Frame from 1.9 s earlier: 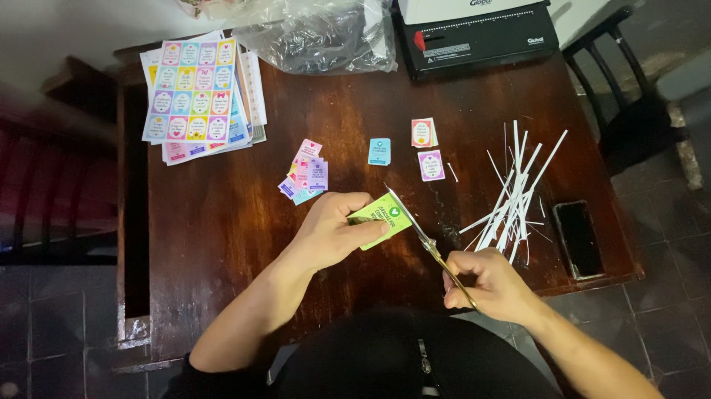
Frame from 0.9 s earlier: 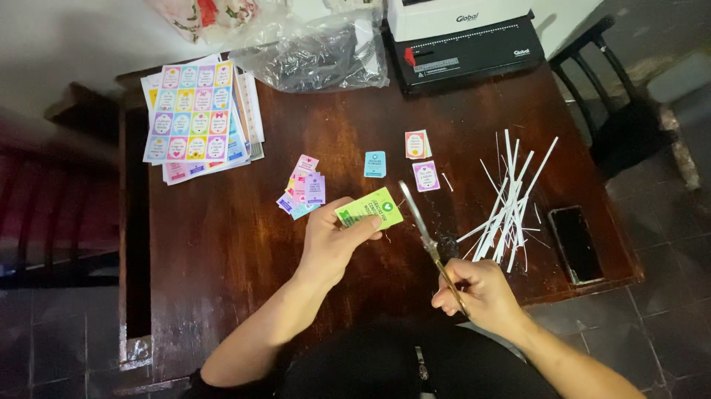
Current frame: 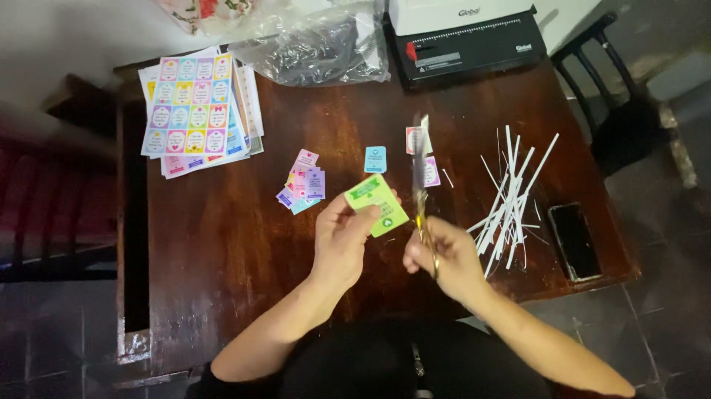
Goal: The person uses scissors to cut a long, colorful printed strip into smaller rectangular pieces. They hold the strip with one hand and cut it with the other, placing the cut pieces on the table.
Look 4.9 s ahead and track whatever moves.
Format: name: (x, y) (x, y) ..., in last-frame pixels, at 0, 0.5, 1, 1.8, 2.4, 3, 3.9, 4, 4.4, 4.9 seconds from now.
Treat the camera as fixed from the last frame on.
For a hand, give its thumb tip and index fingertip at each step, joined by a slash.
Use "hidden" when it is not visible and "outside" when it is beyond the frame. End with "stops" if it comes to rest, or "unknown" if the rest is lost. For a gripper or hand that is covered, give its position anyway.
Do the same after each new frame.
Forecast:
gold-handled scissors: (421, 205) (409, 230) (414, 238) (418, 244) (420, 232) (420, 231) (427, 242) (434, 243) (486, 276) (512, 272)
green printed card: (375, 205) (370, 201) (369, 202) (374, 206) (386, 230) (389, 230) (378, 217) (383, 216) (368, 167) (373, 157)
left hand: (378, 211)/(381, 197) (368, 204)/(371, 189) (365, 205)/(364, 196) (371, 210)/(372, 201) (385, 233)/(388, 223) (386, 234)/(390, 225) (376, 220)/(374, 219) (373, 214)/(372, 209) (370, 161)/(376, 154) (392, 211)/(380, 174)
right hand: (409, 251)/(415, 250) (415, 286)/(410, 280) (424, 295)/(426, 289) (431, 301)/(433, 293) (433, 290)/(433, 280) (435, 292)/(434, 282) (441, 298)/(450, 288) (448, 298)/(457, 293) (486, 317)/(486, 323) (508, 311)/(502, 319)

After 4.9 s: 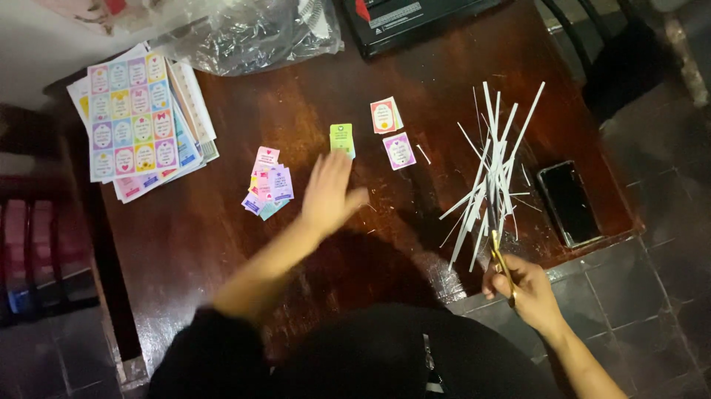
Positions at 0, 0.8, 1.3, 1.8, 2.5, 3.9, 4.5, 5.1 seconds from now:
gold-handled scissors: (494, 238) (520, 211) (500, 200) (519, 200) (437, 162) (410, 238) (418, 248) (428, 257)
purple printed card: (281, 184) (281, 184) (281, 184) (279, 179) (369, 241) (356, 246) (355, 250) (358, 254)
left hand: (364, 193)/(344, 155) (374, 255)/(345, 226) (306, 188)/(296, 183) (290, 184)/(260, 181) (372, 238)/(371, 234) (367, 229)/(367, 232) (367, 235)/(365, 236) (372, 239)/(370, 239)
right hand: (493, 281)/(489, 286) (509, 253)/(513, 253) (493, 230)/(492, 233) (509, 232)/(505, 237) (404, 227)/(413, 213) (425, 308)/(412, 280) (436, 322)/(433, 297) (453, 335)/(452, 306)

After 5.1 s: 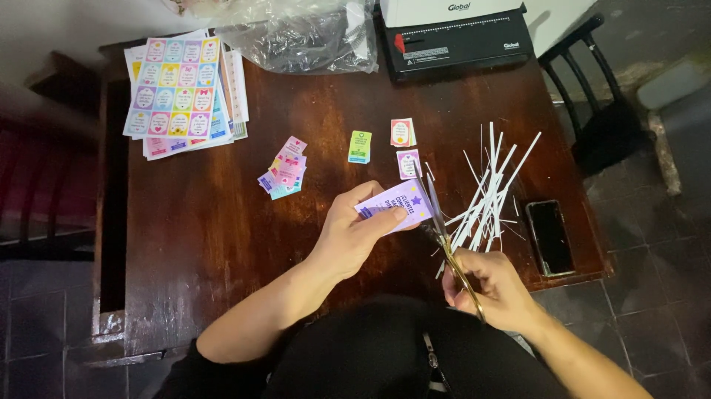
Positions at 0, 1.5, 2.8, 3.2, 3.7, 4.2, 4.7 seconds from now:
gold-handled scissors: (443, 239) (450, 247) (509, 187) (463, 200) (452, 223) (452, 226) (463, 233)
purple printed card: (394, 207) (406, 211) (454, 186) (408, 185) (417, 188) (418, 190) (417, 184)
left hand: (401, 210)/(398, 212) (411, 216)/(406, 218) (461, 199)/(460, 190) (425, 190)/(428, 178) (431, 189)/(435, 176) (431, 192)/(435, 183) (428, 195)/(430, 187)
right hand: (459, 305)/(456, 292) (454, 308)/(465, 300) (462, 224)/(473, 216) (451, 245)/(447, 244) (446, 276)/(441, 263) (449, 280)/(445, 272) (466, 287)/(466, 282)

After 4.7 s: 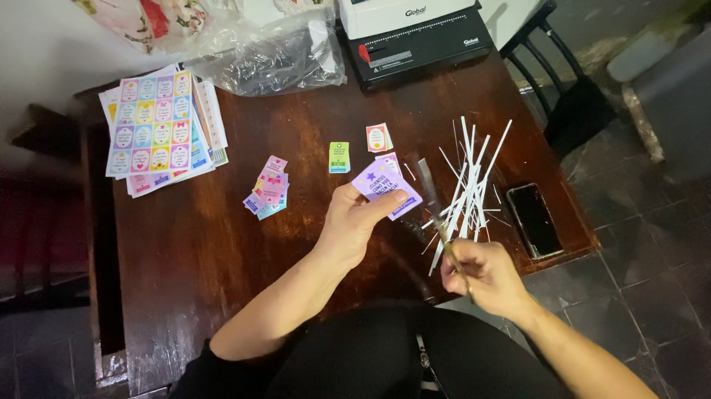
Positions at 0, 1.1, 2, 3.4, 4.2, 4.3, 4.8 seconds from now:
gold-handled scissors: (442, 231) (440, 213) (434, 222) (465, 239) (508, 251) (497, 247) (498, 248)
purple printed card: (387, 190) (401, 202) (407, 212) (412, 213) (333, 156) stops
left hand: (400, 199)/(401, 191) (413, 209)/(411, 206) (412, 209)/(411, 208) (408, 212)/(407, 209) (375, 162)/(378, 158) (427, 181)/(426, 174) (493, 207)/(496, 208)
right hand: (450, 284)/(452, 278) (432, 267)/(430, 255) (438, 278)/(429, 263) (476, 295)/(477, 288) (511, 286)/(489, 285) (519, 276)/(477, 277) (544, 286)/(480, 286)

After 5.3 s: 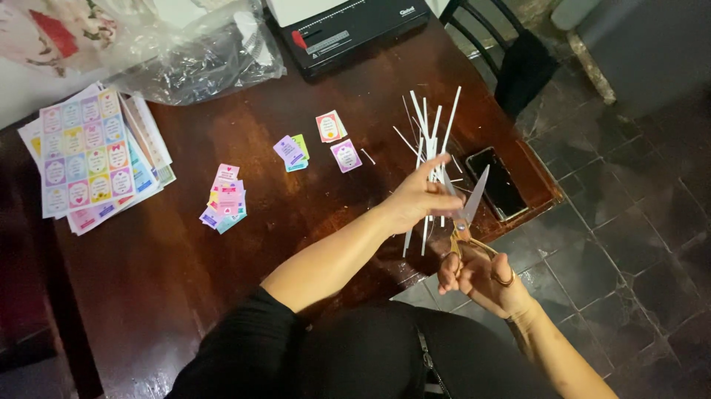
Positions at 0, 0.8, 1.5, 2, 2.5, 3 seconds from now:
gold-handled scissors: (461, 229) (456, 226) (419, 223) (387, 229) (396, 233) (397, 230)
pink printed card: (227, 198) (227, 198) (227, 199) (335, 218) (347, 229) (352, 234)
left hand: (458, 200)/(454, 166) (298, 211)/(286, 204) (241, 208)/(224, 207) (345, 224)/(340, 216) (365, 228)/(367, 213) (370, 233)/(372, 220)
right hand: (509, 257)/(454, 271) (459, 254)/(449, 256) (424, 261)/(423, 258) (394, 280)/(389, 261) (410, 291)/(399, 268) (413, 290)/(399, 266)

